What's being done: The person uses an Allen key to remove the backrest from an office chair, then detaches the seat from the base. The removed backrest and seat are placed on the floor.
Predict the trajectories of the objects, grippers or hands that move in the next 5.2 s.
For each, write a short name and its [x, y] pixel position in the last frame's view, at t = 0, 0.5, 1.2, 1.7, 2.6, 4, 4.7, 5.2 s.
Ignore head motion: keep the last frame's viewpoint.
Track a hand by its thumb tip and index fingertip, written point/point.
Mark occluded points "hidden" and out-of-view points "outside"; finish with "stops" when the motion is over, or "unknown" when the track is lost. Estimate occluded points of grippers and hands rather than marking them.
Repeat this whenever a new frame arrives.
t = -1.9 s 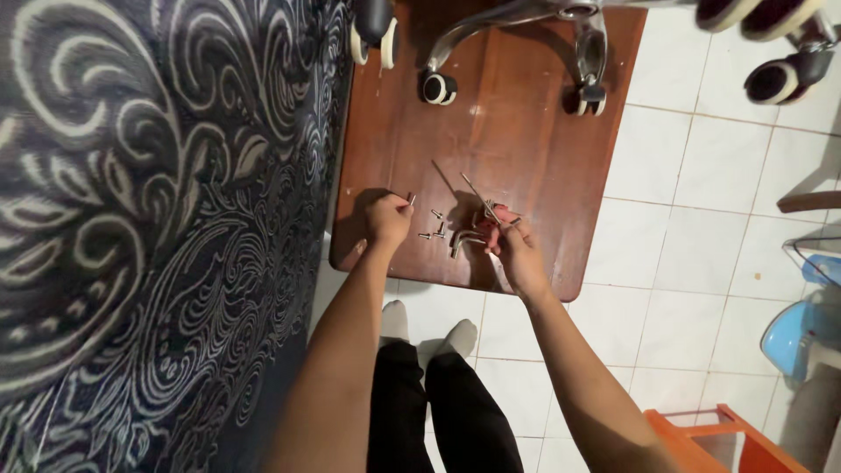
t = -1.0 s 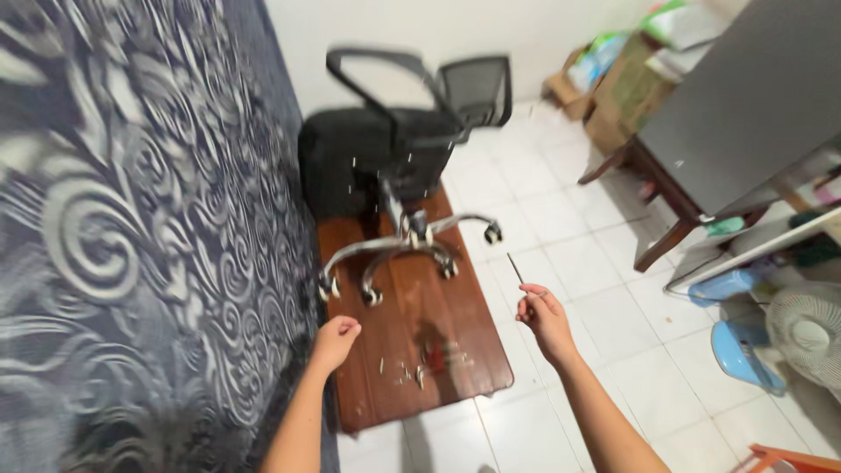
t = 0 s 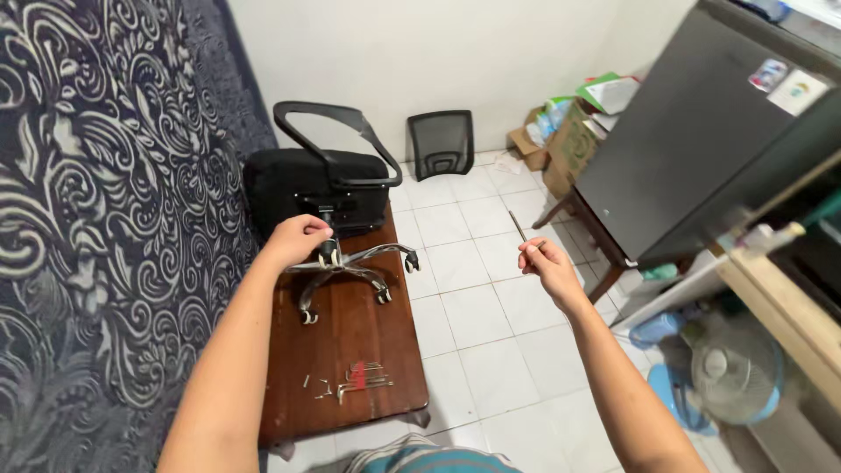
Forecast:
long silver Allen key: [520, 231] [460, 224] [409, 228] [385, 211] [382, 199] [383, 210] stops
left hand: [329, 234]/[325, 230] [326, 225]/[322, 221] [351, 188]/[356, 148] [357, 181]/[357, 150] [357, 182]/[358, 147] [353, 169]/[358, 151] [354, 182]/[358, 154] [352, 176]/[356, 154]
right hand: [530, 246]/[522, 251] [473, 229]/[464, 243] [411, 232]/[413, 225] [385, 221]/[382, 225] [383, 209]/[385, 222] [399, 224]/[389, 222] [399, 217]/[379, 217] [399, 219]/[379, 221]

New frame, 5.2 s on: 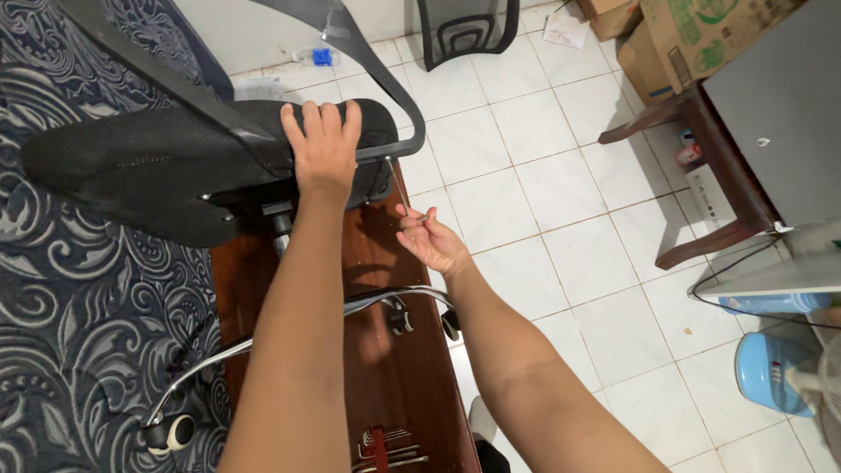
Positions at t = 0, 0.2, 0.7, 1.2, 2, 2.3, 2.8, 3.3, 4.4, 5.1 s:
left hand: [346, 144]/[349, 102] [345, 135]/[349, 104] [354, 130]/[357, 104] [353, 130]/[358, 105] [352, 125]/[357, 101] [354, 125]/[356, 100] [352, 123]/[356, 98] [351, 133]/[356, 94] stops
right hand: [433, 206]/[398, 209] [432, 206]/[402, 212] [436, 211]/[410, 216] [413, 195]/[408, 200] [411, 188]/[403, 195] [405, 192]/[394, 195] [417, 223]/[414, 224] [410, 225]/[411, 223] [412, 221]/[412, 221] [420, 215]/[407, 210]

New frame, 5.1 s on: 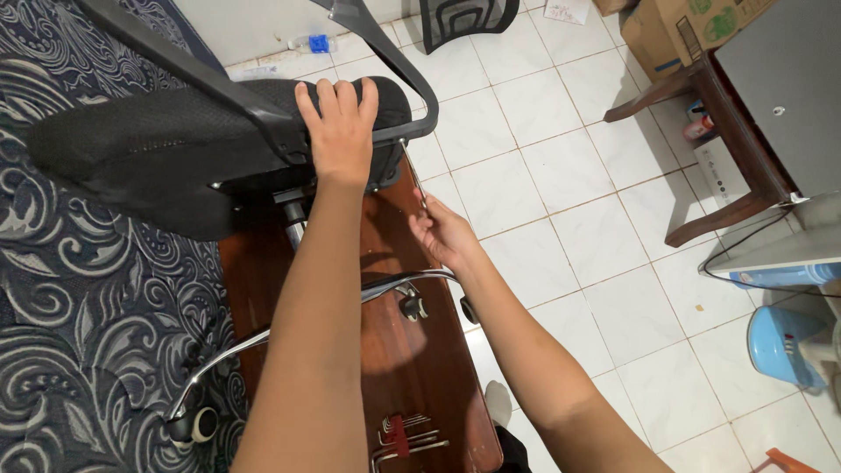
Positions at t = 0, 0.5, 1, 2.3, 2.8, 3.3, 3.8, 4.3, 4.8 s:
left hand: [359, 115]/[363, 78] [358, 117]/[363, 78] [361, 117]/[364, 77] [359, 119]/[362, 77] [359, 119]/[363, 78] [359, 120]/[364, 77] [358, 119]/[364, 74] [358, 115]/[364, 67] [411, 151]/[398, 146]
right hand: [428, 194]/[415, 191] [440, 198]/[434, 196] [442, 191]/[425, 180] [435, 199]/[434, 198] [432, 194]/[414, 187] [418, 204]/[419, 198] [424, 196]/[409, 187] [433, 189]/[426, 186] [432, 192]/[424, 178]

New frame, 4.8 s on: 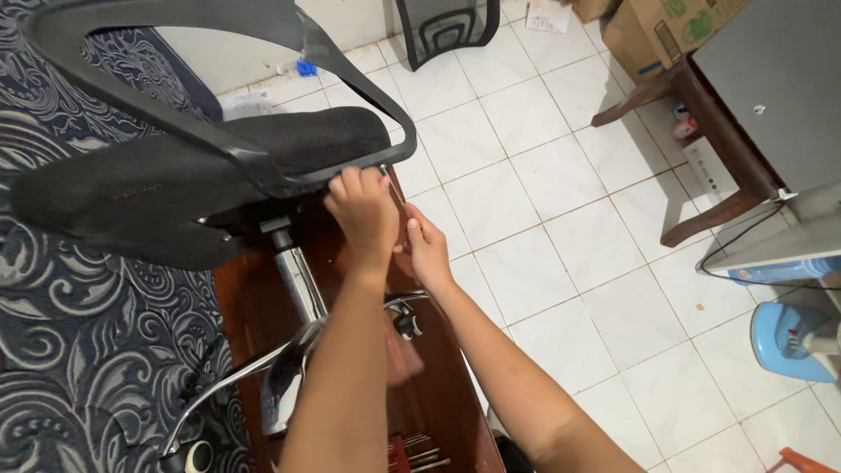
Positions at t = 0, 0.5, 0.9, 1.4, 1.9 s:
left hand: [387, 180]/[374, 174] [385, 168]/[391, 175] [381, 171]/[389, 176] [379, 168]/[388, 173] [373, 171]/[386, 175]
right hand: [410, 218]/[402, 204] [398, 240]/[412, 203] [413, 226]/[394, 231] [401, 231]/[409, 212] [418, 224]/[400, 228]

